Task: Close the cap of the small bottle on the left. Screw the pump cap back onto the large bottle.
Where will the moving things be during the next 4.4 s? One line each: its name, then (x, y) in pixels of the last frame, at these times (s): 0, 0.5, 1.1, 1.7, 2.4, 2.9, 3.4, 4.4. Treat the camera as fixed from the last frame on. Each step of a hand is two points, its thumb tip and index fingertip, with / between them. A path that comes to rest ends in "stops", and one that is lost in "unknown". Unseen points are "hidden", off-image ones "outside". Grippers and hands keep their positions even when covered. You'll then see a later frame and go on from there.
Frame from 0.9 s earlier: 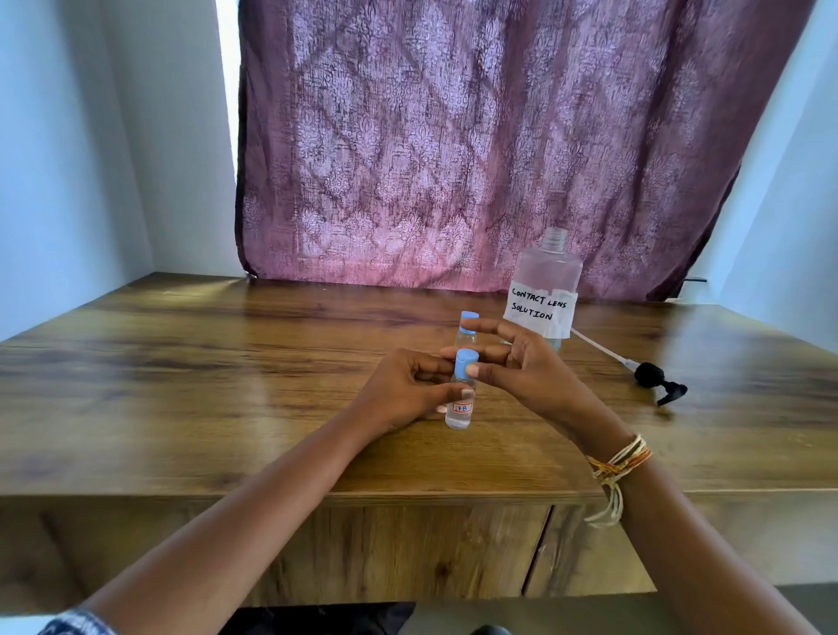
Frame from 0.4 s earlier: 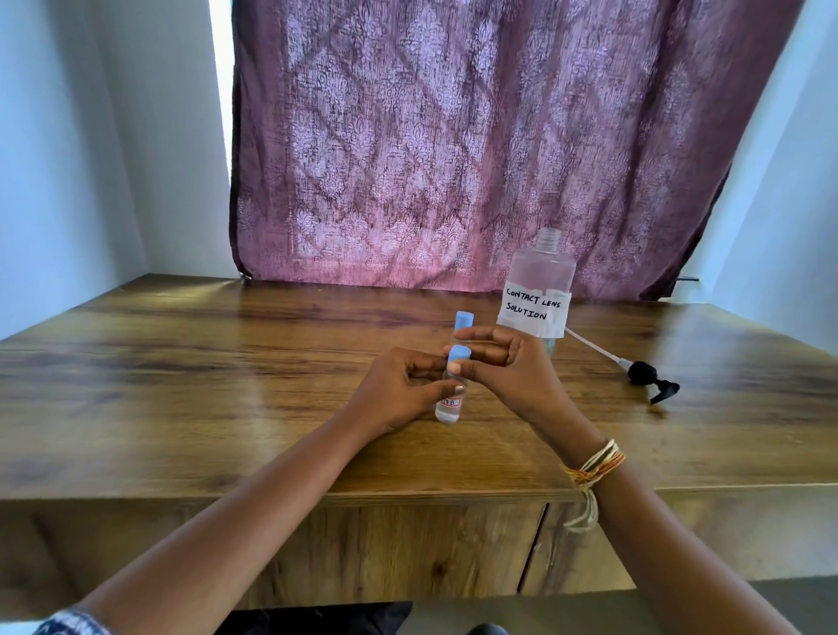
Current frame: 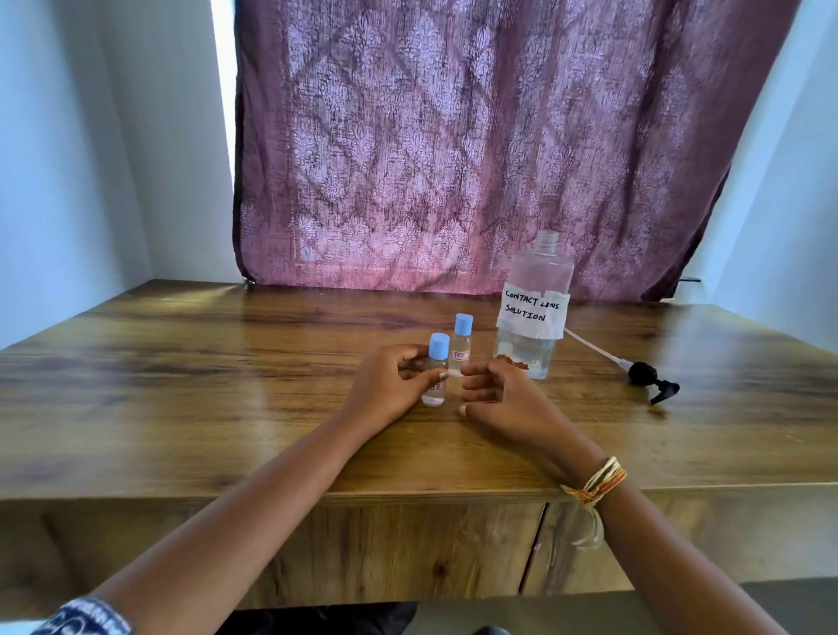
small clear bottle with blue cap: (436, 369) (435, 349) (436, 338) (437, 328) hidden hidden hidden hidden
black pump cap with white tube: (640, 373) (640, 373) (640, 373) (619, 363) (681, 164) (678, 37) (653, 31) (550, 218)
left hand: (445, 375)/(441, 350) (443, 362)/(430, 341) (485, 343)/(469, 294) (567, 258)/(516, 226) (545, 284)/(526, 253) (561, 245)/(545, 255) (562, 246)/(543, 255) (557, 244)/(550, 255)
right hand: (459, 412)/(460, 374) (465, 407)/(460, 389) (543, 375)/(534, 374) (618, 364)/(618, 357) (666, 148)/(671, 155) (661, 39)/(668, 44) (632, 38)/(644, 34) (529, 237)/(542, 233)

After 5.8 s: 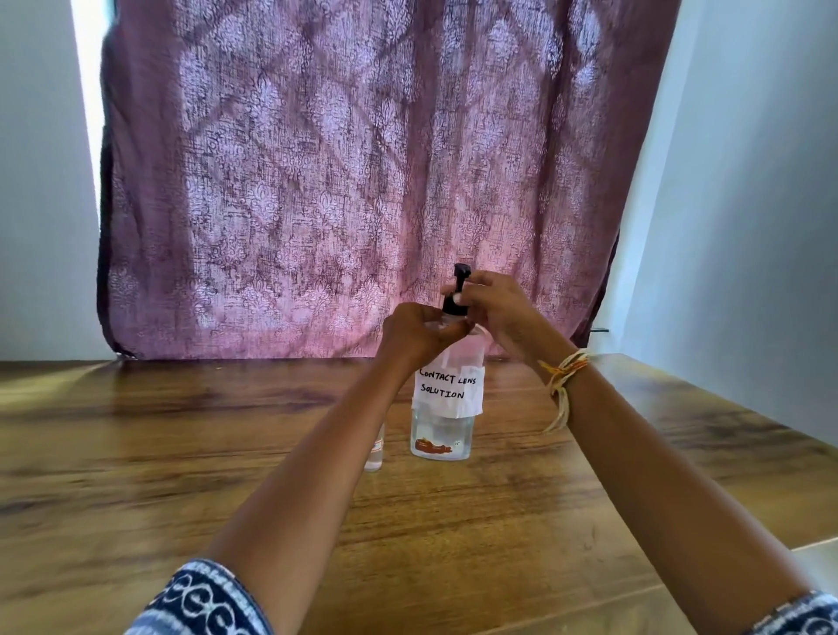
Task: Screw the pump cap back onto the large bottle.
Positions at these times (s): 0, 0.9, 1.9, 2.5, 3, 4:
left hand: (469, 320)/(456, 325) (474, 321)/(457, 325) (473, 327)/(455, 329) (475, 328)/(454, 329) (468, 339)/(433, 313) (327, 454)/(319, 412)
right hand: (452, 304)/(452, 290) (449, 312)/(462, 291) (456, 319)/(453, 303) (448, 315)/(456, 295) (447, 360)/(469, 324) (430, 449)/(448, 403)

